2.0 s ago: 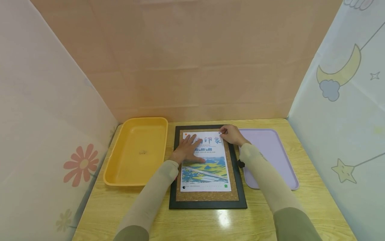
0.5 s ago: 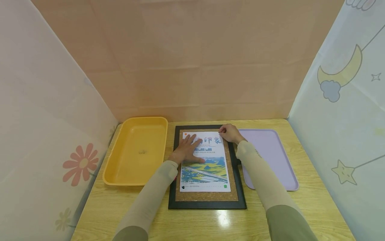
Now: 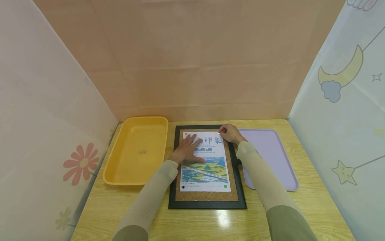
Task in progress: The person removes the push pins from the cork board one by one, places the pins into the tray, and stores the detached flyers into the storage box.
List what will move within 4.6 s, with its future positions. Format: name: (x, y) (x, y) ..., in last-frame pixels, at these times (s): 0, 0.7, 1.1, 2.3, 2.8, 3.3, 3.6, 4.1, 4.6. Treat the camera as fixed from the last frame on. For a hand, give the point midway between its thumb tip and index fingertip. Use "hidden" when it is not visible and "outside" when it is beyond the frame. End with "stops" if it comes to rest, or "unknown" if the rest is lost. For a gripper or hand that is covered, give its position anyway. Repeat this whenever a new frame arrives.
silver push pin: (220, 133) (220, 133) (219, 133) (220, 133) (226, 134) (239, 136) (246, 139) stops
right hand: (223, 134) (223, 134) (223, 134) (223, 136) (229, 137) (243, 139) (251, 140) stops

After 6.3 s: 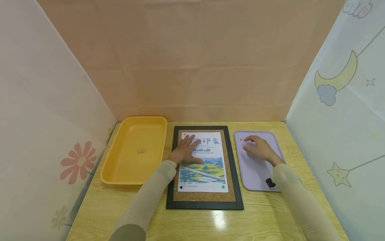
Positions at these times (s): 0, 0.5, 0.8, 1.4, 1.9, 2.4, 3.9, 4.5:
right hand: (248, 145) (237, 159) (232, 168) (226, 182) (225, 189) stops

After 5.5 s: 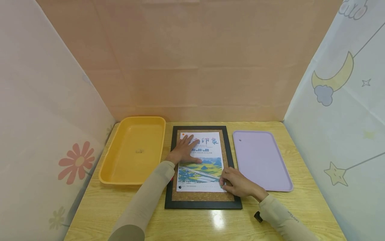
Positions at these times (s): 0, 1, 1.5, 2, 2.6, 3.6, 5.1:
green push pin: (221, 186) (223, 183) (237, 158) (242, 148) (244, 143) (242, 141) (242, 140)
right hand: (226, 190) (228, 185) (241, 160) (246, 149) (248, 144) stops

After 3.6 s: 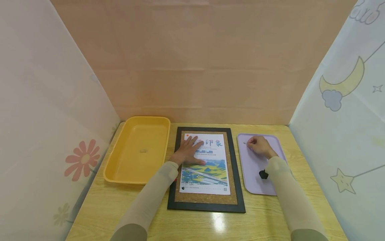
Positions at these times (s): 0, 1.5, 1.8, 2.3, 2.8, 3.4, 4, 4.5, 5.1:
right hand: (252, 146) (252, 144) (254, 143) (255, 142) (245, 146) (223, 165) (205, 179) (193, 188) (186, 190)

